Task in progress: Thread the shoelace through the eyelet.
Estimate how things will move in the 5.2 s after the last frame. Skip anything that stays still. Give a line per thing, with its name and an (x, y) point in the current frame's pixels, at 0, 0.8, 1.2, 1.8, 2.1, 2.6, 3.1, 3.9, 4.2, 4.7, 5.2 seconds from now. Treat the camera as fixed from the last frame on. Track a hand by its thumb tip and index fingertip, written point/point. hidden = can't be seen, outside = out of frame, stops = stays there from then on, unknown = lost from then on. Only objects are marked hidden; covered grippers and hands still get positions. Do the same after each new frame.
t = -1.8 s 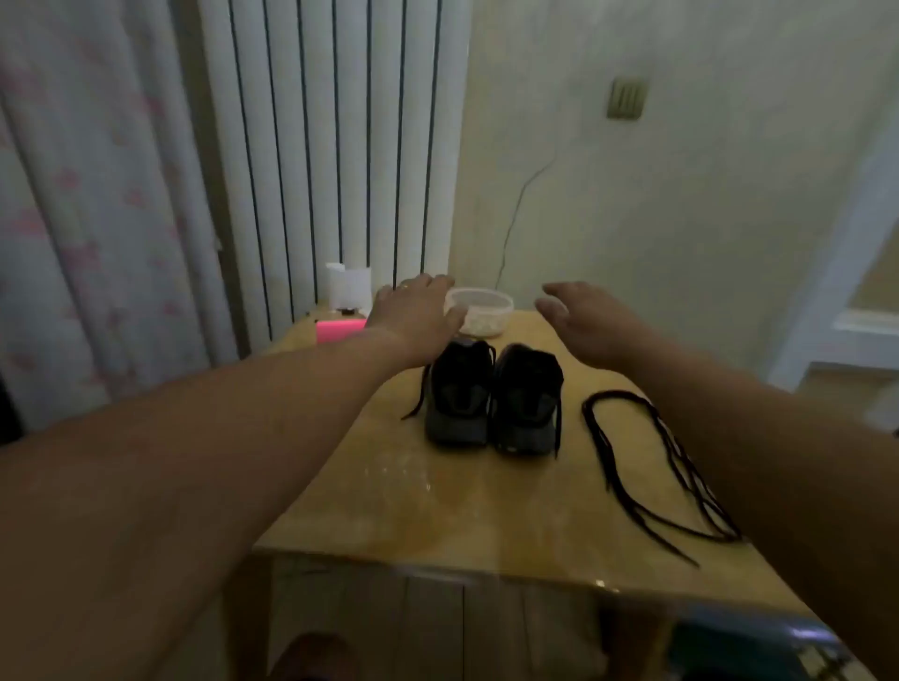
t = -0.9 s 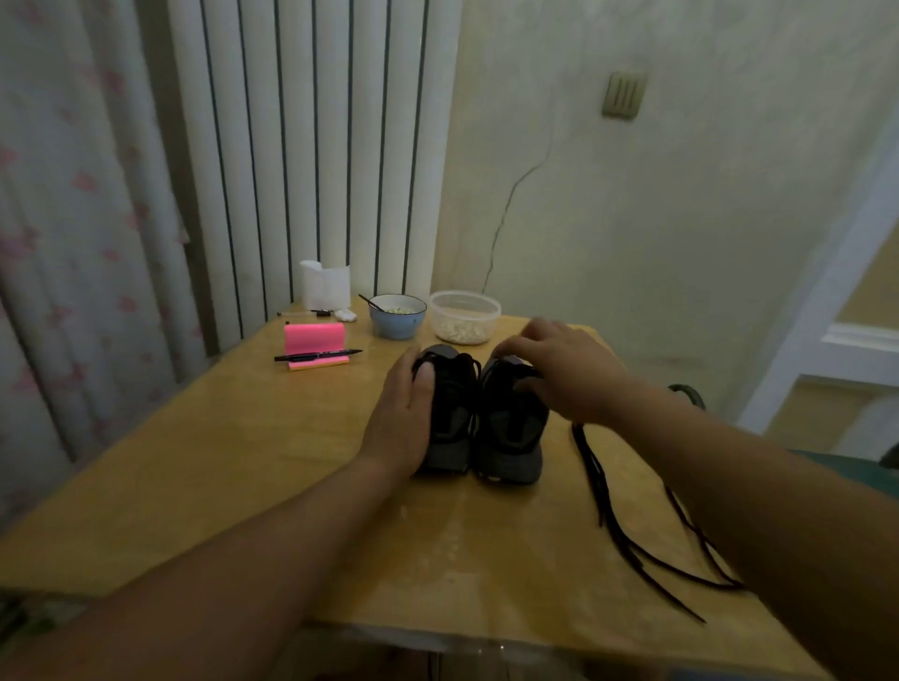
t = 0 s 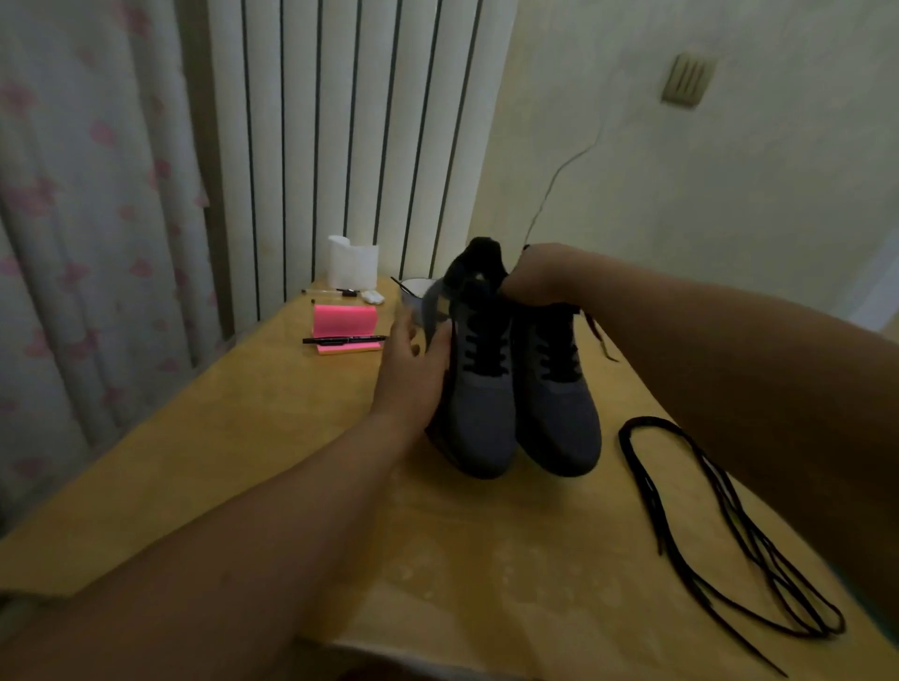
gray sneaker with black tongue: (556, 386) (540, 392) (544, 380) (565, 479) (552, 471) (549, 463) (548, 463) (554, 469) stops
gray sneaker with black tongue: (478, 376) (490, 370) (538, 375) stops
black shoelace of a sneaker: (558, 348) (546, 365) (547, 366) (567, 437) (555, 431) (560, 416) (550, 419) (558, 425) (564, 419) (552, 418) (554, 419)
left hand: (444, 318)/(433, 304) (454, 348)/(456, 336) (552, 394)/(528, 372) (570, 445)/(532, 422) (536, 424)/(525, 420) (553, 378)/(547, 350) (539, 369)/(541, 355) (540, 393)/(529, 368) (551, 399)/(535, 366) (549, 399)/(539, 364) (532, 384)/(537, 386)
right hand: (499, 293)/(522, 289) (615, 351)/(611, 371) (554, 399)/(563, 390) (603, 464)/(606, 457) (578, 442)/(584, 426) (629, 366)/(622, 387) (603, 399)/(599, 405) (587, 377)/(584, 397) (597, 384)/(610, 403) (654, 386)/(641, 395) (657, 393)/(665, 401)

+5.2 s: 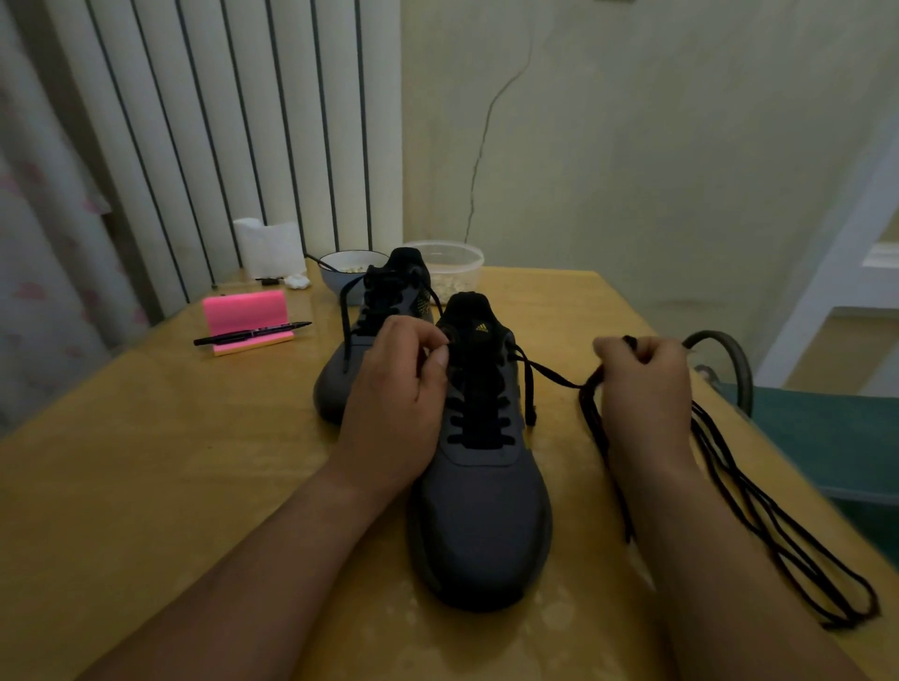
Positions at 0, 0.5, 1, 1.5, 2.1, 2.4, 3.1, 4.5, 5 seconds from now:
gray sneaker with black tongue: (479, 454) (479, 455) (479, 455) (476, 456) (478, 455) (477, 453) (474, 453) (467, 438) (473, 444)
black shoelace of a sneaker: (487, 389) (486, 387) (474, 391) (472, 388) (465, 387) (464, 380) (464, 386) (478, 375) (493, 363)
left hand: (436, 349)/(442, 351) (444, 357)/(446, 325) (431, 344)/(433, 338) (447, 348)/(437, 354) (396, 300)/(393, 336) (306, 299)/(308, 317) (274, 323)/(315, 358) (397, 321)/(333, 286) (480, 383)/(433, 286)
right hand: (605, 336)/(618, 344) (584, 359)/(613, 359) (476, 378)/(517, 396) (477, 375)/(515, 398) (482, 374)/(519, 403) (483, 372)/(518, 402) (483, 365)/(467, 345) (524, 330)/(530, 362) (563, 309)/(562, 325)

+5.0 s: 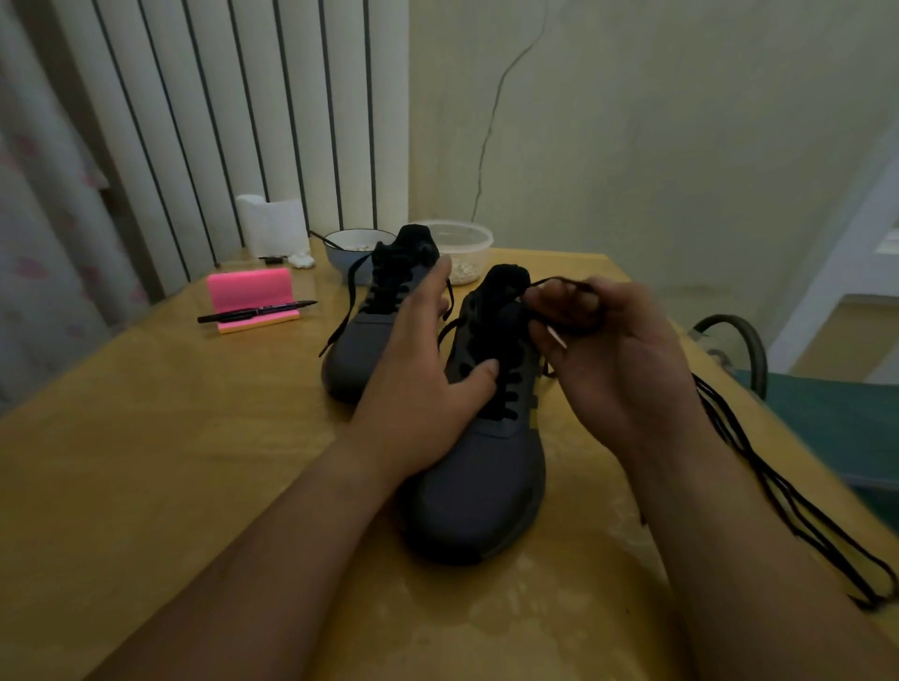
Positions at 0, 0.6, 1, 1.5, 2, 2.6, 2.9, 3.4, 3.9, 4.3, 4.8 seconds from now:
gray sneaker with black tongue: (487, 424) (488, 423) (490, 418) (488, 423) (487, 417) (481, 412) (481, 416) (470, 423) stops
black shoelace of a sneaker: (510, 341) (498, 354) (509, 358) (482, 368) (469, 353) (483, 364) (479, 362) (476, 369) (478, 370) (475, 361) (467, 355)
left hand: (495, 362)/(448, 261) (480, 357)/(450, 283) (478, 353)/(438, 275) (483, 359)/(447, 298) (473, 347)/(455, 327) (449, 314)/(445, 339) (414, 302)/(424, 313) (444, 325)/(437, 323) (460, 338)/(441, 344) (417, 303)/(425, 320) (378, 278)/(382, 275)
right hand: (584, 285)/(585, 301) (498, 318)/(501, 293) (633, 278)/(605, 296) (475, 335)/(479, 327) (478, 350)/(468, 367) (535, 309)/(503, 295) (546, 311)/(509, 297) (533, 328)/(521, 321) (524, 331)/(517, 349) (559, 311)/(549, 318) (510, 350)/(515, 307)

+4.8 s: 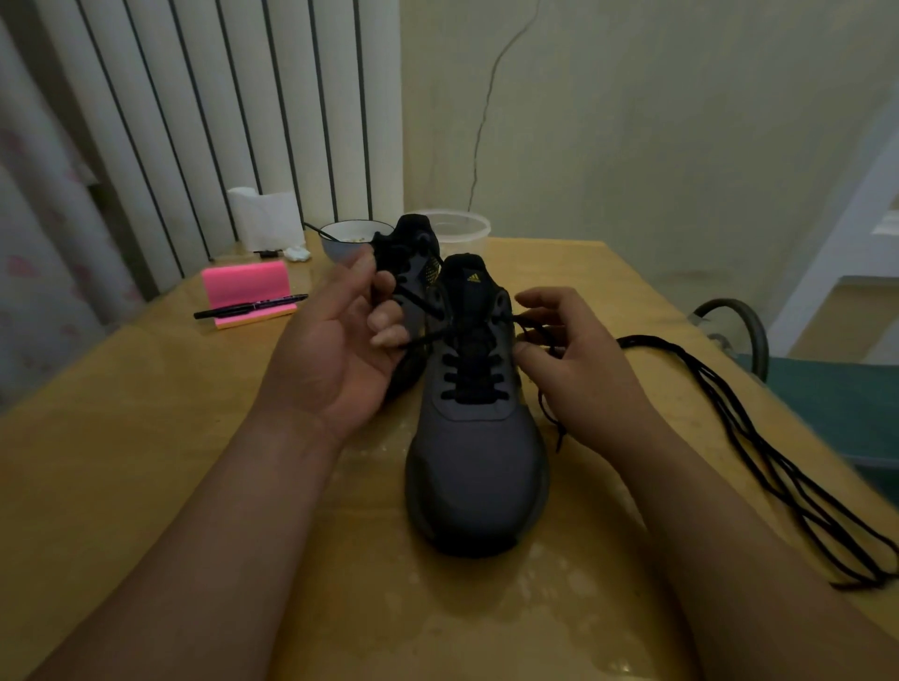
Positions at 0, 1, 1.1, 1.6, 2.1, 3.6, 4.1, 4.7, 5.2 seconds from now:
black shoelace of a sneaker: (471, 344) (451, 334) (451, 335) (483, 359) (473, 359) (485, 363) (482, 360) (479, 359) (467, 352)
left hand: (379, 268)/(382, 265) (289, 273)/(301, 280) (298, 268)/(310, 276) (473, 310)/(474, 298) (344, 284)/(335, 256) (449, 348)/(452, 332) (442, 306)/(450, 322) (449, 309)/(444, 324) (393, 267)/(388, 298)
right hand: (514, 338)/(517, 294) (481, 351)/(509, 282) (481, 351)/(511, 285) (520, 325)/(496, 284) (533, 320)/(507, 288) (544, 319)/(516, 308) stops

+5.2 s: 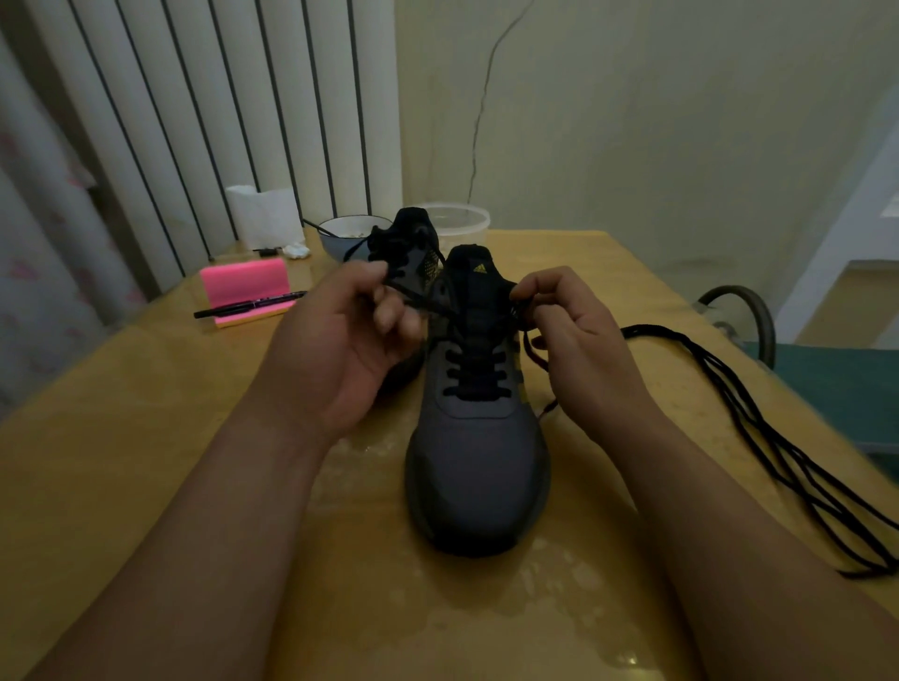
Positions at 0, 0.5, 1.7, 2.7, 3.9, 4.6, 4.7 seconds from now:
black shoelace of a sneaker: (466, 344) (457, 341) (471, 358) (470, 355) (488, 353) stops
left hand: (390, 260)/(385, 291) (355, 255)/(346, 278) (430, 300)/(412, 318) (439, 324)/(457, 284) (480, 312)/(472, 324) (473, 317)/(479, 320) (470, 313)/(475, 311)
right hand: (543, 308)/(515, 299) (542, 308)/(514, 300) (535, 303)/(507, 286) (515, 335)/(517, 335) (502, 338)/(508, 315) (503, 323)/(499, 335) (506, 324)/(502, 336)

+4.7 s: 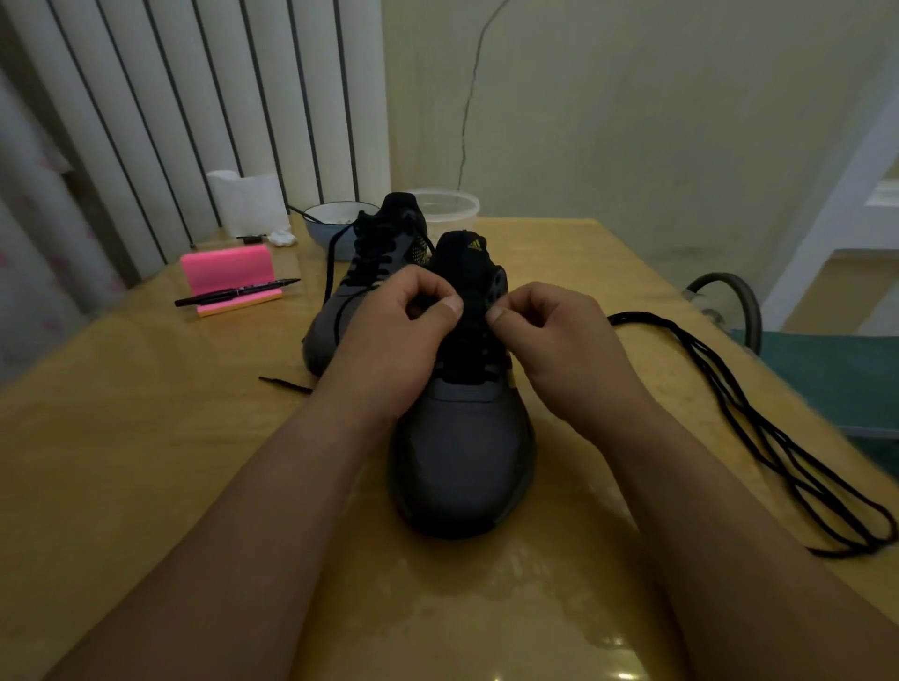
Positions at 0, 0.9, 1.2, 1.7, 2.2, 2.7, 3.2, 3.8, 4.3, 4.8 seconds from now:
black shoelace of a sneaker: (471, 341) (476, 348) (475, 345) (481, 345) (482, 346) (481, 342) (504, 316) (483, 344) (493, 345) (478, 351)
left hand: (457, 299)/(462, 296) (455, 302)/(459, 269) (456, 306)/(463, 270) (458, 312)/(452, 261) (453, 312)/(428, 243) (450, 311)/(410, 245) (450, 309)/(414, 248) (452, 312)/(417, 249) (449, 308)/(413, 247) (411, 285)/(420, 294)
right hand: (494, 309)/(490, 322) (513, 311)/(506, 340) (483, 309)/(498, 323) (515, 308)/(517, 293) (488, 308)/(499, 321) (495, 315)/(517, 353) (601, 239)/(600, 260) (492, 313)/(507, 332) (562, 258)/(554, 299) (542, 297)/(554, 282)

